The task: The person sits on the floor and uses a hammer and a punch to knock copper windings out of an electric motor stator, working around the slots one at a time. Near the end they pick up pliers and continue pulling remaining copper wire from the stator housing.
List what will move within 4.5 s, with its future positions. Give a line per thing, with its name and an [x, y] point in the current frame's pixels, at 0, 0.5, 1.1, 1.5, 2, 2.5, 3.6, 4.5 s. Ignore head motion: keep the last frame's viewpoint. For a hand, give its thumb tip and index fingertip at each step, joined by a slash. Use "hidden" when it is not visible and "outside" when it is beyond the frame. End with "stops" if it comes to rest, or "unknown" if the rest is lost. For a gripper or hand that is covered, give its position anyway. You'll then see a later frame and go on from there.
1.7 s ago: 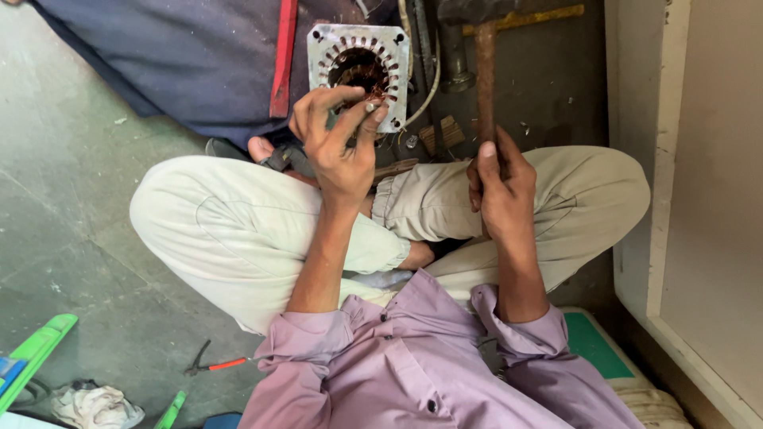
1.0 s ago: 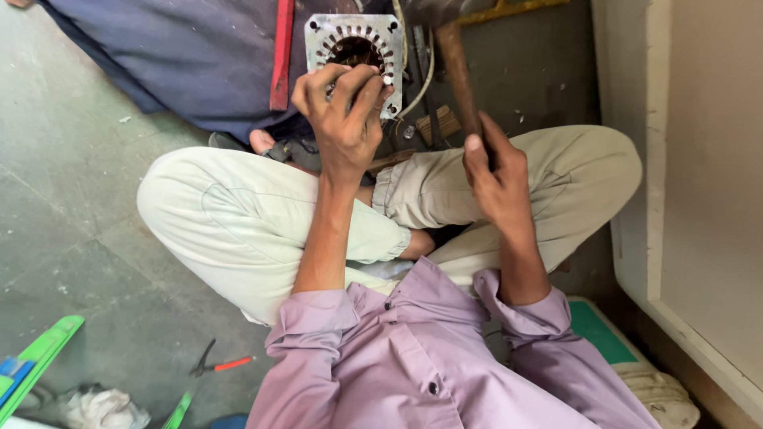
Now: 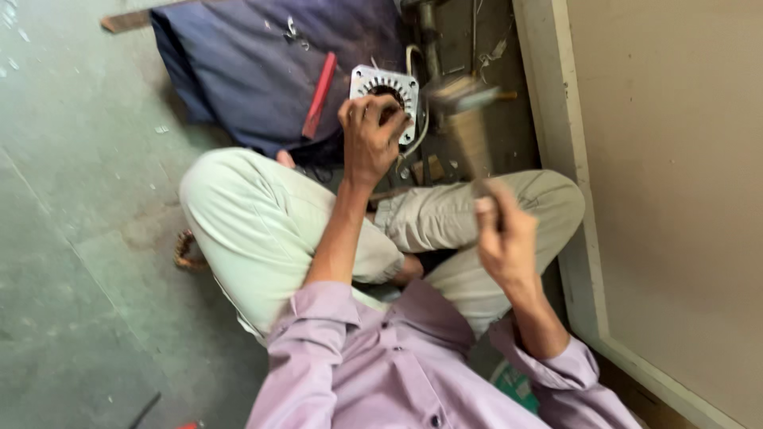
wooden-handled hammer: [475, 151] [489, 153] [510, 144] [454, 142] [440, 137] [430, 135] [420, 135] [422, 141]
thin metal punch: [404, 118] [404, 120] [403, 122] [402, 123] [398, 126] [402, 120] [351, 122] [377, 134]
left hand: [401, 124]/[402, 114] [399, 129]/[403, 116] [408, 124]/[401, 120] [406, 125]/[399, 123] [406, 126]/[395, 119] [409, 122]/[398, 118] [352, 128]/[343, 121] [390, 135]/[382, 132]
right hand: [484, 201]/[483, 186] [475, 223]/[478, 220] [492, 191]/[489, 185] [453, 172]/[442, 171] [441, 169]/[433, 170] [433, 164]/[434, 157] [423, 164]/[428, 155] [427, 175]/[432, 161]

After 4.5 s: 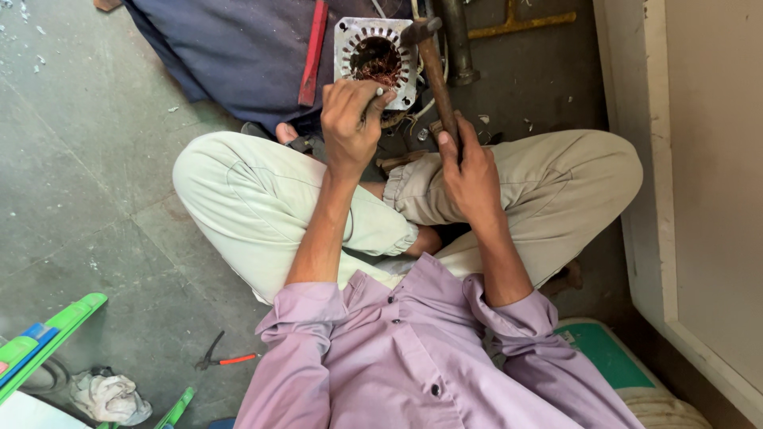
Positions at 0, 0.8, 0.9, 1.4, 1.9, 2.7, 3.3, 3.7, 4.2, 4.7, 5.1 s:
wooden-handled hammer: [440, 93] [439, 93] [438, 93] [444, 91] [458, 110] [614, 135] [487, 126] [474, 131] [460, 126] [491, 123] [507, 113]
thin metal punch: [377, 93] [371, 92] [373, 88] [390, 84] hidden hidden [388, 72] [392, 79] [398, 82] hidden hidden
left hand: [392, 93]/[382, 90] [386, 90]/[376, 87] [387, 88]/[377, 83] [392, 88]/[387, 75] [405, 82]/[395, 77] [405, 80]/[404, 69] [399, 81]/[389, 67] [401, 85]/[391, 78] [405, 87]/[397, 80] [400, 90]/[402, 78] [400, 94]/[404, 73]
right hand: [444, 135]/[455, 115] [443, 134]/[456, 115] [443, 133]/[456, 114] [449, 129]/[458, 112] [469, 161]/[476, 136] [570, 207]/[558, 188] [486, 169]/[478, 155] [478, 173]/[472, 157] [472, 175]/[477, 152] [493, 186]/[499, 159] [495, 186]/[498, 168]

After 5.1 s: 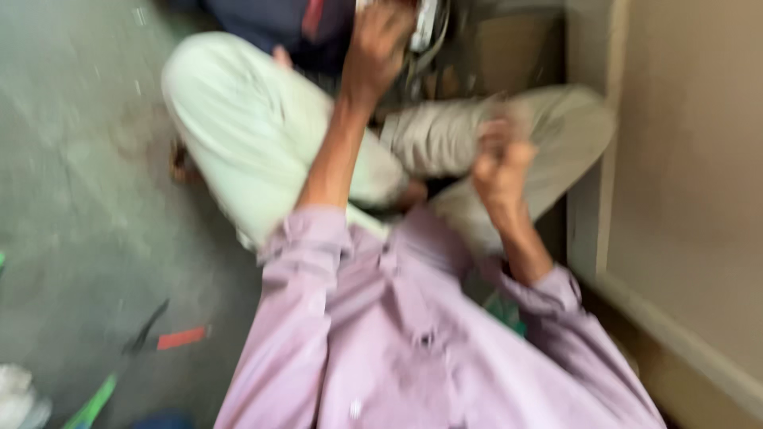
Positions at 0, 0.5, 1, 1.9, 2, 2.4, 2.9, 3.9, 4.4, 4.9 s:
wooden-handled hammer: [510, 62] [537, 65] [580, 91] [528, 51] [494, 55] [465, 72] [465, 68] [574, 84] [484, 66] [589, 30]
thin metal punch: hidden hidden hidden [374, 18] outside [399, 34] [388, 45] [412, 29] hidden hidden
left hand: [400, 43]/[410, 18] [397, 40]/[408, 21] [392, 40]/[405, 20] [392, 10]/[386, 3] outside [408, 35]/[403, 24] [401, 45]/[397, 30] [416, 26]/[416, 12] [411, 30]/[415, 13] [407, 32]/[412, 17]
right hand: [493, 133]/[495, 117] [507, 146]/[508, 121] [501, 126]/[498, 120] [515, 86]/[496, 86] [488, 91]/[472, 92] [465, 108]/[450, 107] [466, 104]/[451, 102] [520, 133]/[517, 111] [490, 135]/[497, 118] [551, 110]/[537, 110]

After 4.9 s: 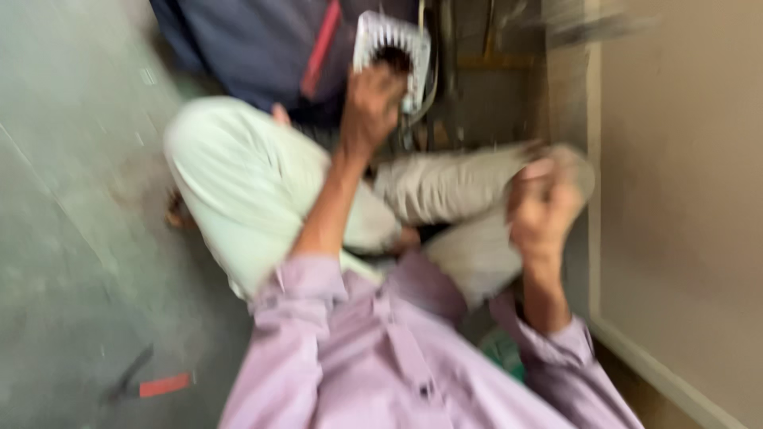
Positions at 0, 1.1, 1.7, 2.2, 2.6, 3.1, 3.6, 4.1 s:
wooden-handled hammer: [566, 101] [501, 117] [621, 155] [519, 130] [452, 144] [447, 95] [428, 113] [418, 126]
thin metal punch: hidden hidden hidden hidden hidden [405, 92] [407, 123] [338, 42]
square motor stator with copper windings: [391, 62] [391, 62] [391, 62] [391, 62] [391, 62] [391, 62] [392, 73] [388, 106]
left hand: [401, 93]/[405, 80] [416, 89]/[414, 76] [406, 96]/[412, 83] [415, 91]/[411, 78] [406, 94]/[409, 81] [410, 93]/[404, 84] [403, 122]/[403, 109] [362, 46]/[355, 47]
right hand: [536, 170]/[523, 169] [494, 181]/[496, 169] [528, 189]/[527, 166] [491, 191]/[490, 184] [476, 189]/[480, 189] [443, 123]/[437, 138] [419, 126]/[416, 142] [400, 144]/[410, 132]

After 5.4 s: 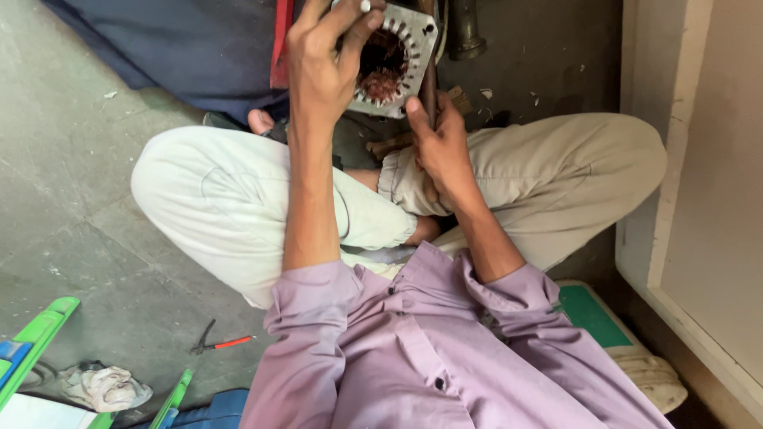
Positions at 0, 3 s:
wooden-handled hammer: [429, 81] [473, 57]
square motor stator with copper windings: [384, 60] [381, 35]
left hand: [374, 16]/[370, 4] outside
right hand: [411, 100]/[414, 109] [472, 119]/[471, 108]

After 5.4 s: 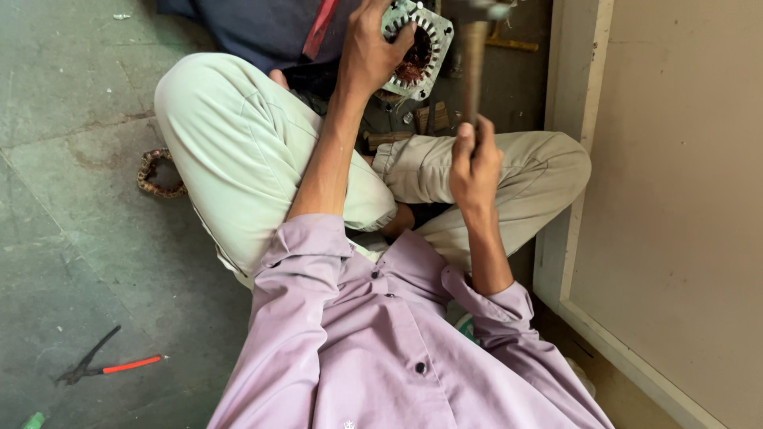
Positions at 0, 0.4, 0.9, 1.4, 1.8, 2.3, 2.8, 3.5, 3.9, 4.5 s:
wooden-handled hammer: [472, 77] [456, 73] [477, 72] [468, 52] [442, 63] [435, 57] [436, 50] [433, 58] [437, 59] [439, 56]
thin metal punch: [412, 17] hidden hidden hidden hidden [402, 58] [365, 21] [358, 24] [377, 42] [381, 37]
square motor stator with copper windings: [408, 50] [406, 48] [406, 41] [404, 53] [403, 63] [394, 62] [389, 50] [393, 53] [391, 54] [401, 53]
right hand: [466, 128]/[465, 122] [468, 122]/[473, 112] [473, 125]/[472, 120] [459, 73]/[457, 67] [426, 64]/[425, 74] [421, 52]/[419, 60] [421, 43]/[415, 57] [418, 51]/[412, 66] [424, 48]/[420, 54] [425, 46]/[420, 59]

